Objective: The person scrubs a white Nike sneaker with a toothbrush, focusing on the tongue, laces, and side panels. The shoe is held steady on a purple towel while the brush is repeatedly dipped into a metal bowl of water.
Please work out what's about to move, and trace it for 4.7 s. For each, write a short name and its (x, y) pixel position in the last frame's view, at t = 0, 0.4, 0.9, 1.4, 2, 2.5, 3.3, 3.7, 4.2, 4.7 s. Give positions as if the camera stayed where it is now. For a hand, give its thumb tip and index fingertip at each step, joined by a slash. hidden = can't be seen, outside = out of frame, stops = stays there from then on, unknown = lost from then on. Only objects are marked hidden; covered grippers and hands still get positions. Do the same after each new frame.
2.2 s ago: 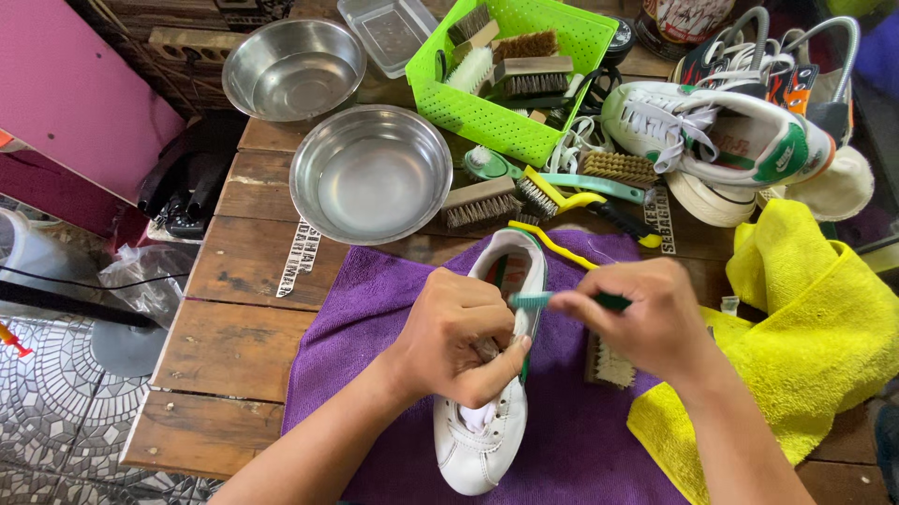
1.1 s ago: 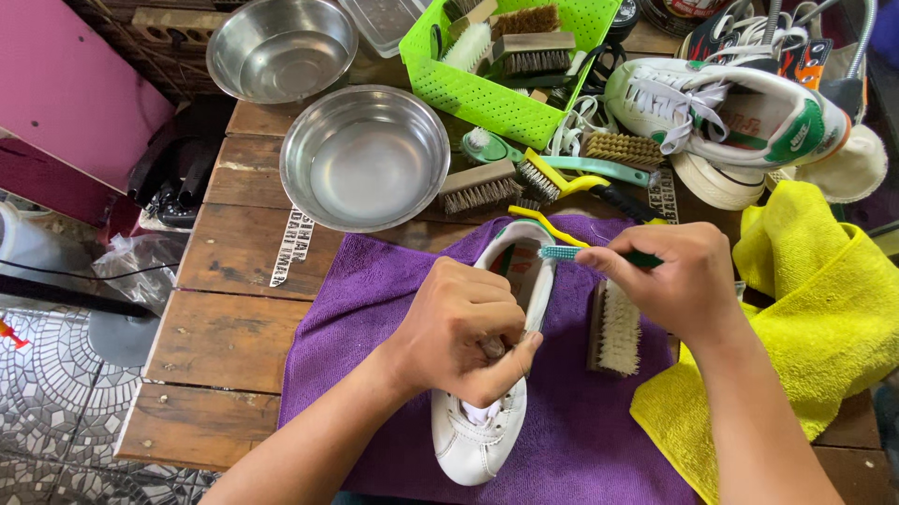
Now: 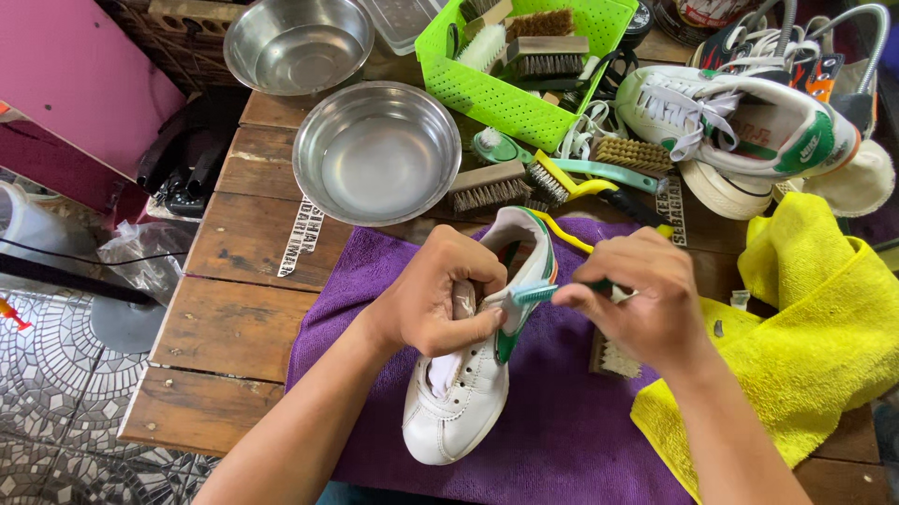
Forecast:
white unlaced Nike sneaker with green swoosh: (479, 341) (475, 339) (506, 296) (501, 297) (497, 321) stops
teal toothbrush: (590, 288) (592, 275) (618, 297) (585, 318) (581, 318) (582, 311) (574, 298) (567, 293) (547, 301) (576, 291)
left hand: (510, 318)/(470, 314) (510, 315)/(469, 311) (514, 250)/(489, 270) (508, 257)/(466, 270) (508, 270)/(466, 284) (503, 268)/(459, 277) (500, 268)/(479, 280) stops
right hand: (550, 292)/(573, 296) (551, 266)/(568, 276) (568, 310)/(606, 313) (519, 336)/(569, 340) (517, 333)/(564, 341) (525, 319)/(566, 331) (542, 314)/(554, 302) (539, 307)/(549, 301) (510, 327)/(530, 316) (522, 325)/(553, 313)

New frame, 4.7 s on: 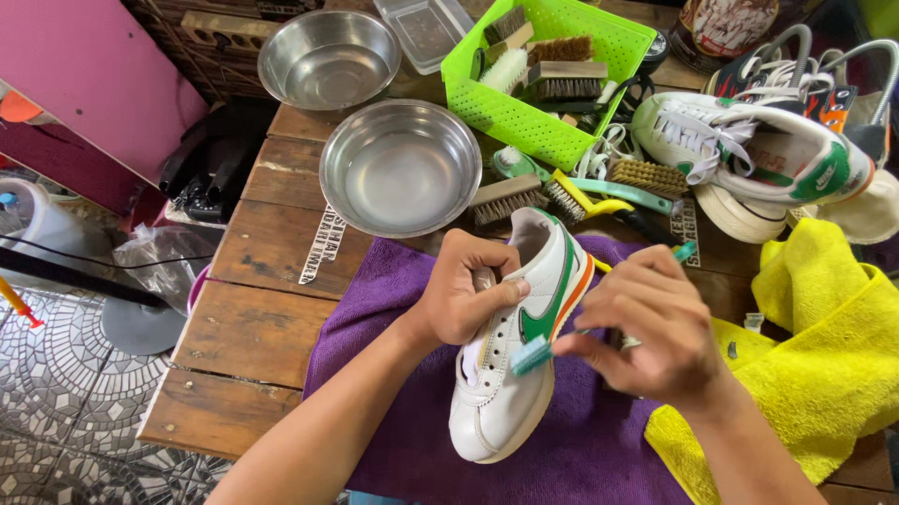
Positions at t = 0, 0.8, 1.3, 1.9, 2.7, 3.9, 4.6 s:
white unlaced Nike sneaker with green swoosh: (520, 334) (522, 326) (521, 334) (521, 335) (522, 337) (501, 325) (497, 317)
teal toothbrush: (601, 311) (617, 295) (590, 341) (585, 348) (639, 280) (635, 269) (620, 269)
left hand: (531, 285)/(504, 299) (531, 278)/(494, 293) (542, 287)/(509, 303) (535, 288)/(495, 300) (526, 280)/(499, 298) (505, 276)/(521, 278) (507, 275)/(536, 269)
right hand: (548, 343)/(577, 332) (569, 307)/(607, 304) (540, 366)/(573, 353) (534, 380)/(576, 354) (598, 281)/(623, 288) (593, 260)/(622, 269) (583, 264)/(614, 268)

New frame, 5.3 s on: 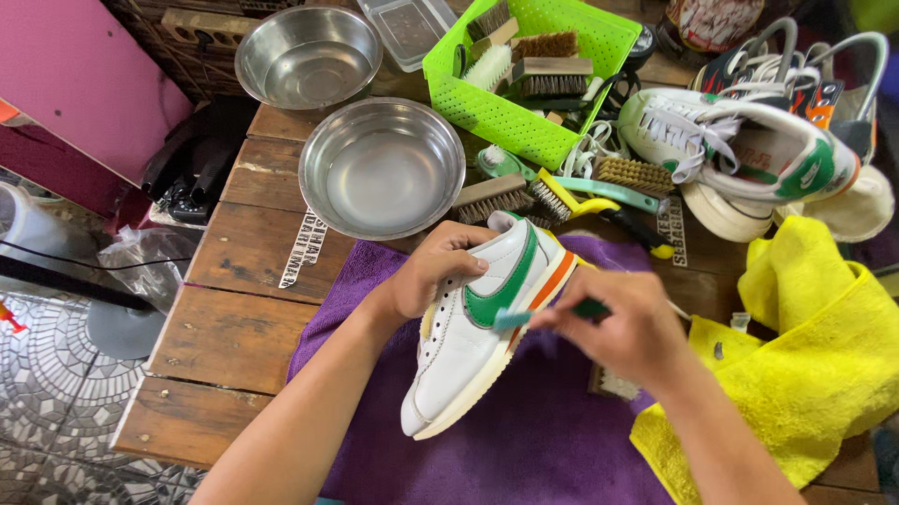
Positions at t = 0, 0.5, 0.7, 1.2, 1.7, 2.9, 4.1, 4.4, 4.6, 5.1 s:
teal toothbrush: (576, 311) (563, 318) (550, 337) (573, 320) (591, 298) (615, 280) (629, 255) (619, 266) (615, 271) (580, 312)
left hand: (486, 273)/(514, 268) (487, 272)/(509, 268) (485, 271)/(509, 268) (488, 270)/(510, 270) (488, 271)/(506, 272) (487, 279)/(482, 283) (486, 277)/(479, 281) (487, 278)/(484, 281) (490, 277)/(494, 282) (490, 277)/(518, 269)
right hand: (535, 313)/(563, 310) (528, 317)/(557, 321) (508, 338)/(540, 343) (533, 325)/(563, 325) (547, 300)/(585, 295) (553, 301)/(601, 294) (587, 249)/(624, 254) (577, 271)/(616, 267) (575, 275)/(612, 272) (539, 315)/(568, 311)

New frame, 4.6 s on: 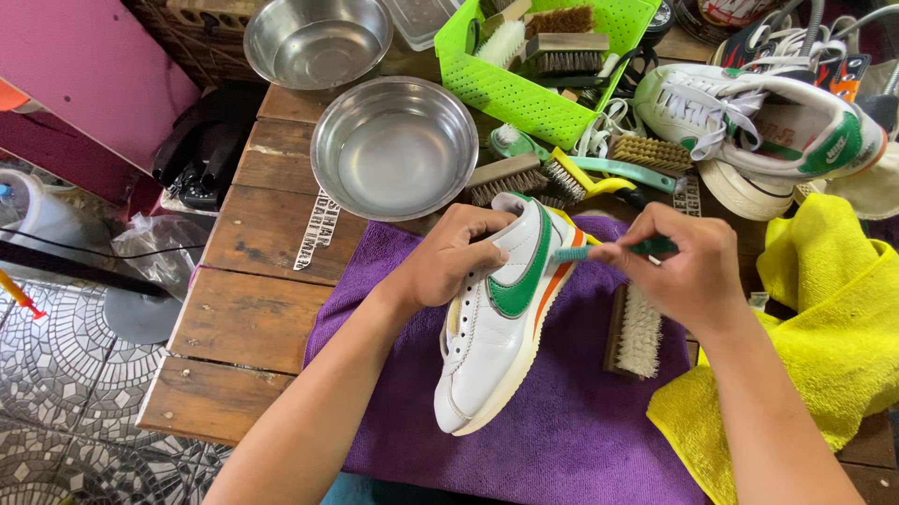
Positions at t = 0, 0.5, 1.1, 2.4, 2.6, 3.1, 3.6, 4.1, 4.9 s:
white unlaced Nike sneaker with green swoosh: (503, 313) (500, 309) (504, 309) (519, 322) (520, 319) (527, 320) (526, 318) (521, 311) (520, 318)
teal toothbrush: (632, 250) (597, 291) (614, 283) (602, 295) (615, 266) (616, 277) (623, 261) (631, 243) (642, 243)
left hand: (506, 256)/(510, 262) (505, 257)/(533, 248) (508, 252)/(532, 243) (519, 229)/(487, 278) (542, 251)/(491, 284) (545, 249)/(488, 275) (542, 242)/(493, 279) (536, 238)/(484, 269) (535, 235)/(499, 284)
right hand: (591, 255)/(628, 251) (556, 294)/(584, 290) (567, 283)/(596, 281) (545, 327)/(580, 311) (560, 281)/(601, 283) (559, 301)/(596, 293) (578, 268)/(624, 272) (586, 264)/(624, 255) (593, 234)/(633, 243)

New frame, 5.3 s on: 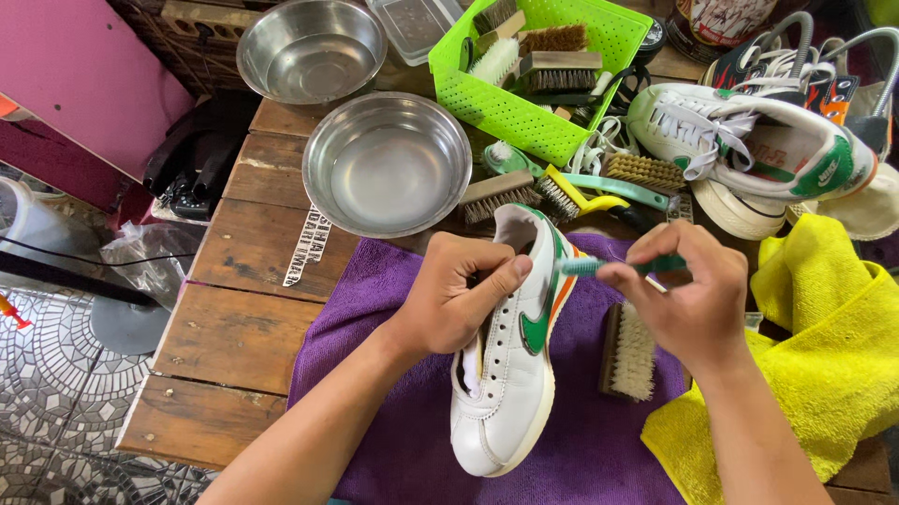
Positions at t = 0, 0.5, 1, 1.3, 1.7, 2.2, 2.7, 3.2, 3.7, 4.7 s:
white unlaced Nike sneaker with green swoosh: (511, 339) (516, 340) (513, 335) (516, 325) (536, 323) (544, 326) (527, 324) (522, 326) (516, 327) (500, 346)
teal toothbrush: (642, 267) (601, 298) (628, 249) (642, 258) (630, 289) (638, 283) (609, 333) (598, 336) (662, 266) (491, 180)
left hand: (529, 260)/(471, 289) (529, 266)/(481, 296) (521, 262)/(476, 293) (528, 252)/(483, 295) (529, 306)/(533, 283) (572, 318)/(566, 311) (569, 358)/(562, 325) (565, 348)/(545, 319) (554, 300)/(490, 306) (548, 310)/(543, 300)
right hand: (598, 274)/(637, 267) (558, 324)/(590, 306) (582, 242)/(622, 247) (609, 246)/(634, 255) (607, 287)/(622, 293) (627, 286)/(627, 286) (547, 408)/(587, 336) (531, 387)/(588, 337) (625, 262)/(618, 221) (512, 191)/(523, 200)

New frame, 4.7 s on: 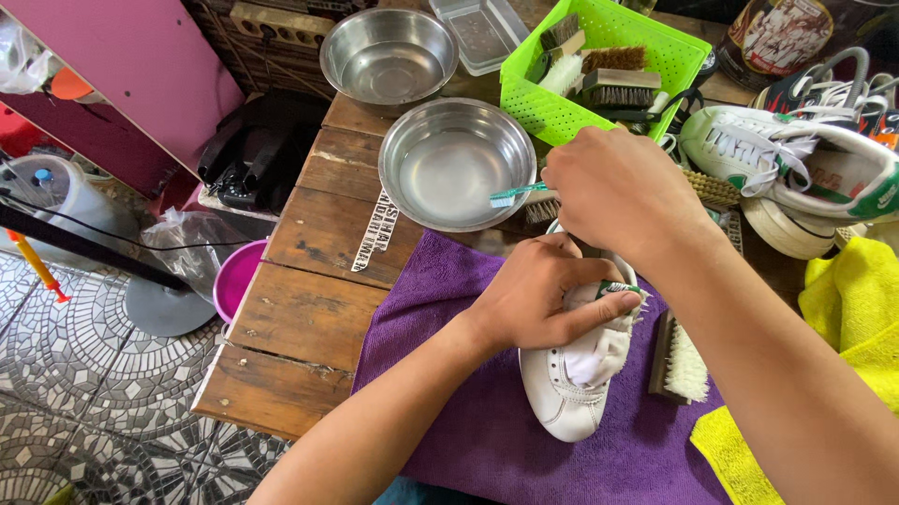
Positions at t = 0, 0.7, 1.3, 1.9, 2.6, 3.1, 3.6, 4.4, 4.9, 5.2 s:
white unlaced Nike sneaker with green swoosh: (577, 334) (580, 353) (590, 322) (597, 312) stops
teal toothbrush: (562, 182) (535, 250) (716, 313) (680, 339) (669, 352) (667, 332) (667, 338) (674, 332) (690, 314) (696, 302)
left hand: (630, 302)/(619, 294) (632, 328)/(608, 328) (622, 296)/(606, 301) (621, 284)/(609, 292) (620, 283)/(611, 295) (615, 280)/(619, 292) stops
right hand: (583, 194)/(592, 203) (565, 256)/(548, 271) (697, 318)/(711, 317) (640, 361)/(673, 333) (628, 362)/(671, 348) (628, 348)/(668, 324) (630, 359)/(658, 334) (634, 349)/(667, 333) (656, 326)/(686, 309) (645, 331)/(684, 316)

